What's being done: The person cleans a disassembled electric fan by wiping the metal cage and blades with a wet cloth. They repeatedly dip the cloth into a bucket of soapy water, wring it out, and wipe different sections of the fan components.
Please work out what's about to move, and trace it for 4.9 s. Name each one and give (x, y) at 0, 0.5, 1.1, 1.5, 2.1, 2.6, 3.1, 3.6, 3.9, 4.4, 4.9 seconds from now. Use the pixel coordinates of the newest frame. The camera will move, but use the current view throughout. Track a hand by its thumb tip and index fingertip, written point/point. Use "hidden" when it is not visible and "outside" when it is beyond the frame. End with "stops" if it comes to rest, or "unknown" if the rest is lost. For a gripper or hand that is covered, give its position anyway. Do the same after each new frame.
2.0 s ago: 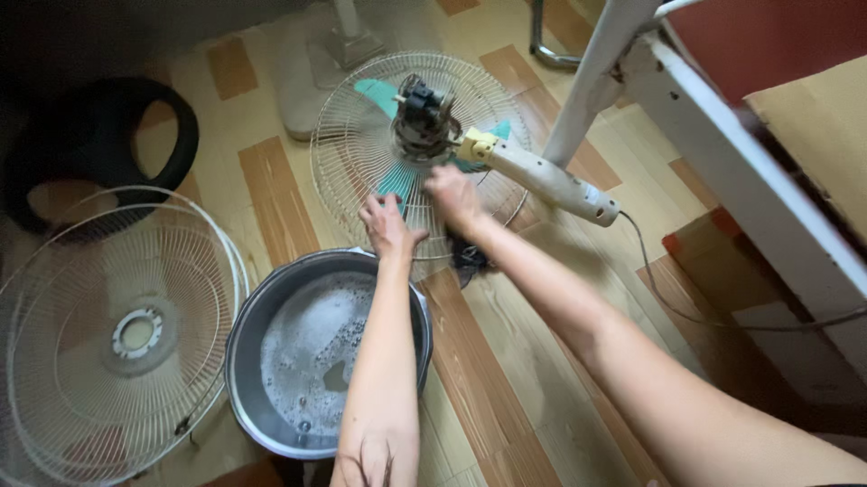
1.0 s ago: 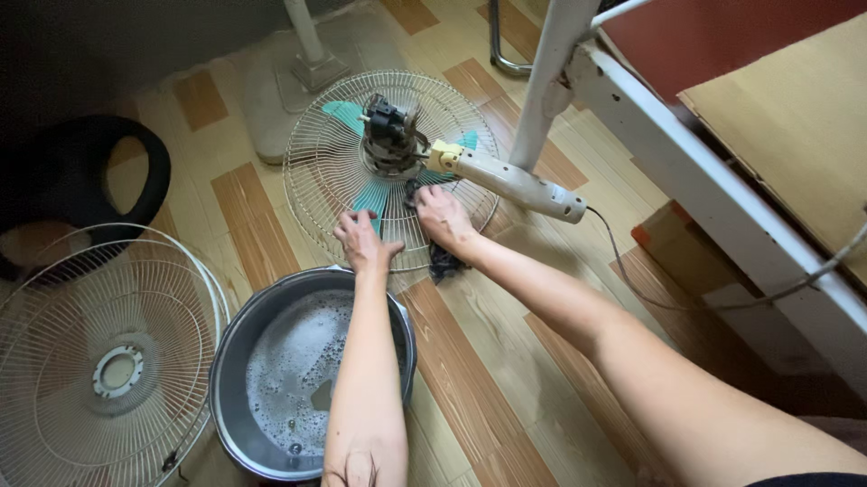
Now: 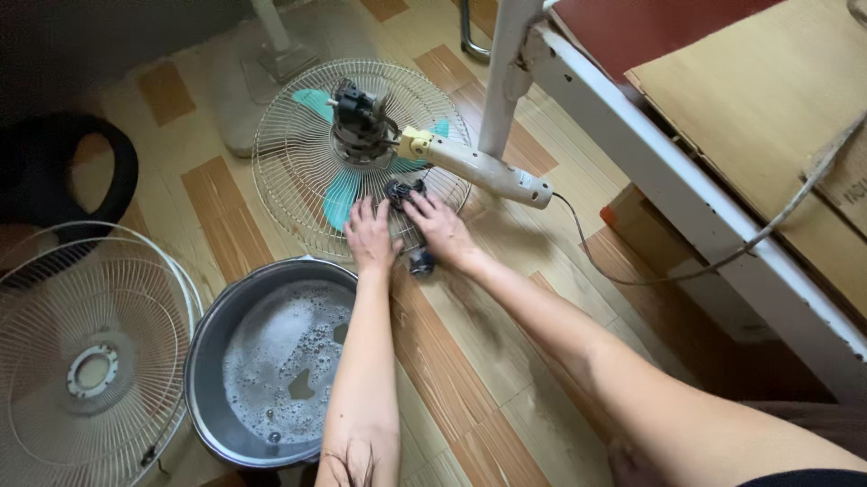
dark gray cleaning cloth: (409, 216) (446, 245) (336, 219) (414, 255) (455, 225) (372, 225) (327, 208) (295, 172) (338, 203) (381, 244) (348, 230)
left hand: (399, 243)/(384, 201) (383, 221)/(376, 198) (317, 232)/(316, 225) (313, 226)/(315, 220) (317, 232)/(312, 214) (324, 232)/(323, 225) stops
right hand: (433, 225)/(410, 204) (461, 232)/(464, 225) (356, 214)/(333, 200) (362, 271)/(353, 263) (465, 233)/(458, 221) (363, 196)/(348, 177) (331, 198)/(318, 185) (298, 191)/(296, 189) (349, 188)/(349, 182) (371, 215)/(381, 195) (322, 182)/(317, 179)

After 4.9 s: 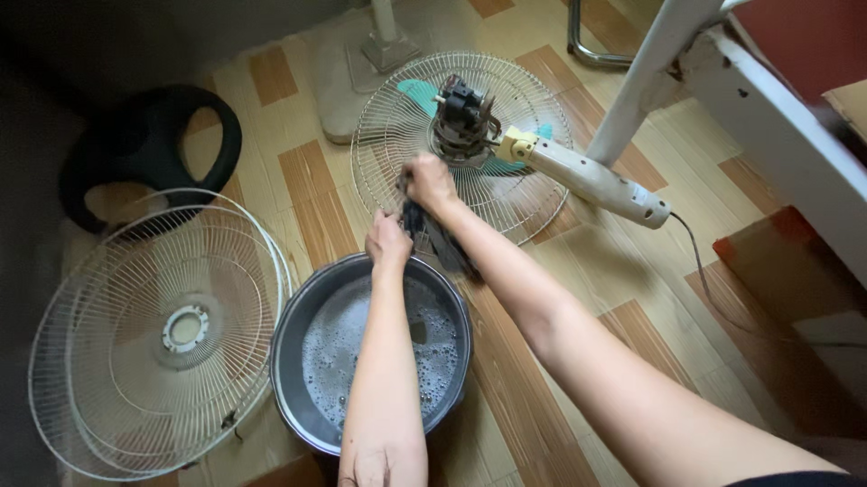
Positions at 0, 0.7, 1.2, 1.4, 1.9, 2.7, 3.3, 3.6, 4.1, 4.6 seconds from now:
dark gray cleaning cloth: (428, 227) (429, 232) (455, 235) (475, 236) (504, 267) (350, 337) (365, 352) (370, 341) (380, 339) (363, 362)
left hand: (404, 231)/(400, 213) (406, 236)/(398, 220) (403, 238)/(397, 219) (429, 229)/(427, 201) (458, 239)/(458, 213) (327, 342)/(328, 331) (384, 389)/(352, 361) (386, 388)/(358, 360) (375, 366)/(366, 375) (351, 363)/(352, 365)
right hand: (411, 177)/(406, 173) (413, 197)/(402, 194) (476, 200)/(467, 193) (506, 212)/(500, 205) (518, 251)/(517, 245) (358, 307)/(336, 299) (394, 366)/(360, 342) (386, 337)/(368, 336) (385, 375)/(360, 368) (364, 355)/(353, 339)

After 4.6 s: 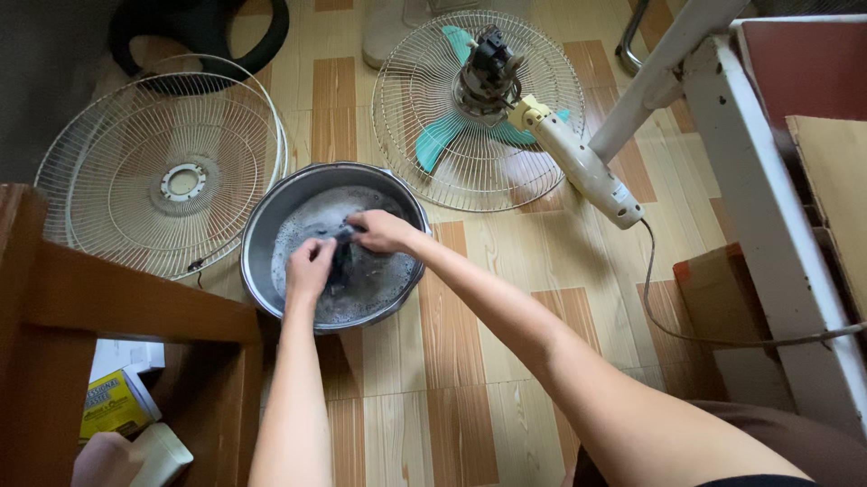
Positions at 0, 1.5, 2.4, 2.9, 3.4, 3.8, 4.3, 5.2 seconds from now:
dark gray cleaning cloth: (341, 246) (355, 259) (341, 234) (335, 249) (347, 252) (342, 245) (348, 241) (352, 245)
left hand: (332, 241)/(331, 247) (366, 288)/(332, 238) (349, 253)/(335, 233) (327, 229)/(313, 236) (327, 239)/(331, 242) (343, 239)/(343, 242) (303, 211)/(308, 203) (328, 236)/(334, 244)
right hand: (345, 238)/(340, 223) (342, 240)/(348, 226) (345, 199)/(348, 199) (329, 220)/(331, 229) (358, 221)/(352, 237) (338, 236)/(331, 235) (340, 201)/(333, 197) (367, 196)/(360, 221)

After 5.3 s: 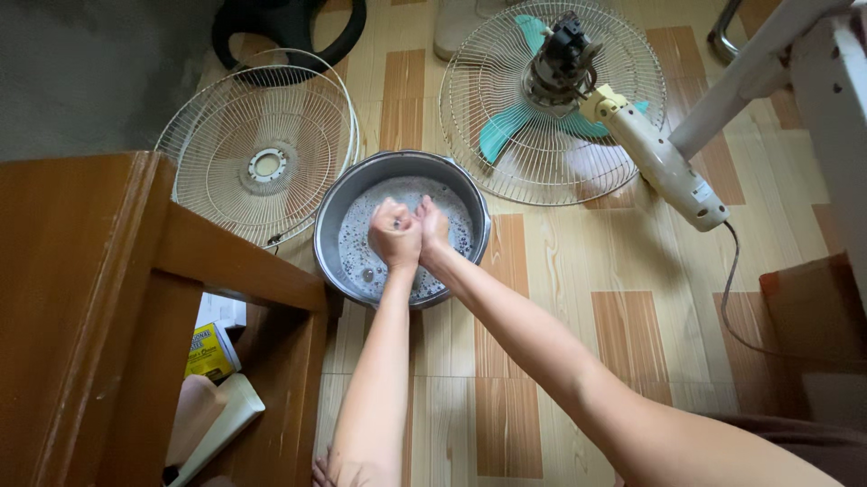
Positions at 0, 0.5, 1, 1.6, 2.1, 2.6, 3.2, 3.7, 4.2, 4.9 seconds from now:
dark gray cleaning cloth: (409, 230) (413, 233) (415, 236) (408, 236) (377, 191) (457, 138) (477, 126) (466, 117) (483, 102) (440, 112)
left hand: (404, 219)/(401, 228) (414, 230)/(415, 231) (417, 233)/(415, 236) (393, 218)/(393, 219) (368, 170)/(358, 179) (458, 109)/(462, 108) (436, 121)/(436, 116) (422, 139)/(421, 144) (442, 135)/(447, 133) (441, 143)/(447, 139)
right hand: (428, 197)/(416, 200) (409, 209)/(402, 214) (404, 221)/(409, 227) (402, 222)/(391, 222) (393, 232)/(387, 224) (460, 92)/(449, 99) (490, 117)/(491, 105) (460, 145)/(473, 135) (469, 119)/(484, 103) (452, 102)/(454, 103)

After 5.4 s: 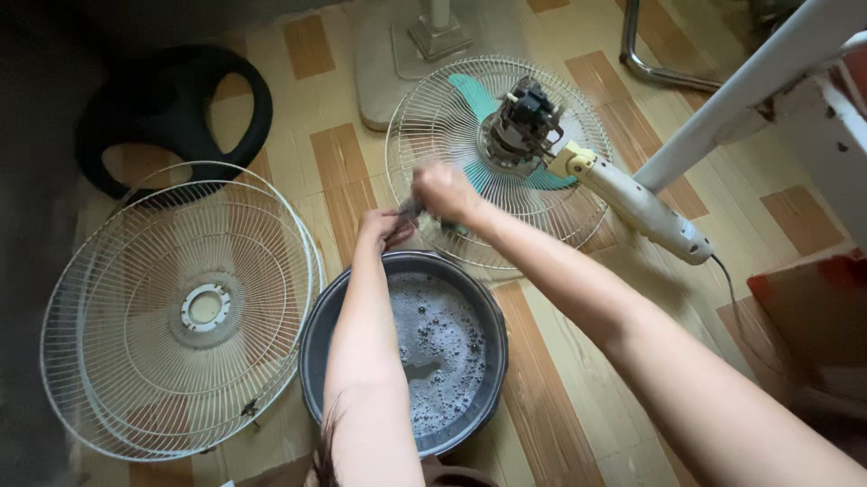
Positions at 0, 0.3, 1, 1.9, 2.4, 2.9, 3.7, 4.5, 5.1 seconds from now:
dark gray cleaning cloth: (412, 210) (415, 204) (404, 221) (404, 225) (431, 186) (368, 165) (406, 149) (458, 188) (442, 209)
left hand: (401, 219)/(408, 216) (403, 216)/(407, 213) (408, 221)/(406, 211) (359, 192)/(401, 206) (406, 187)/(390, 183) (402, 196)/(399, 192) (407, 192)/(396, 189) (435, 198)/(393, 164) (423, 195)/(398, 175)
right hand: (421, 194)/(419, 190) (431, 200)/(420, 197) (389, 206)/(385, 204) (420, 239)/(418, 234) (447, 197)/(446, 169) (396, 185)/(379, 175) (434, 167)/(427, 150) (444, 192)/(459, 157) (435, 184)/(435, 182)

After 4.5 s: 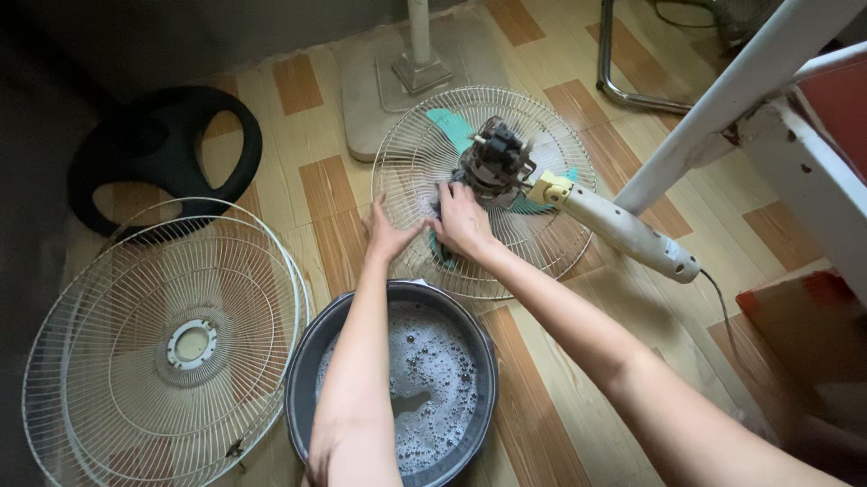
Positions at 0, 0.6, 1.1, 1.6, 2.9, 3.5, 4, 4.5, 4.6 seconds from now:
dark gray cleaning cloth: (444, 216) (429, 237) (432, 239) (440, 239) (467, 256) (403, 161) (374, 175) (433, 182) (437, 204)
left hand: (424, 225)/(380, 193) (412, 222)/(386, 202) (414, 223)/(382, 207) (414, 224)/(387, 210) (413, 223)/(383, 209) (411, 220)/(389, 205) (410, 222)/(386, 206) (409, 227)/(379, 219) (407, 229)/(380, 223)
right hand: (431, 221)/(444, 186) (421, 213)/(421, 211) (433, 212)/(436, 204) (433, 203)/(432, 201) (458, 218)/(468, 214) (428, 167)/(420, 163) (382, 173)/(382, 171) (440, 212)/(443, 208) (453, 238)/(453, 232)

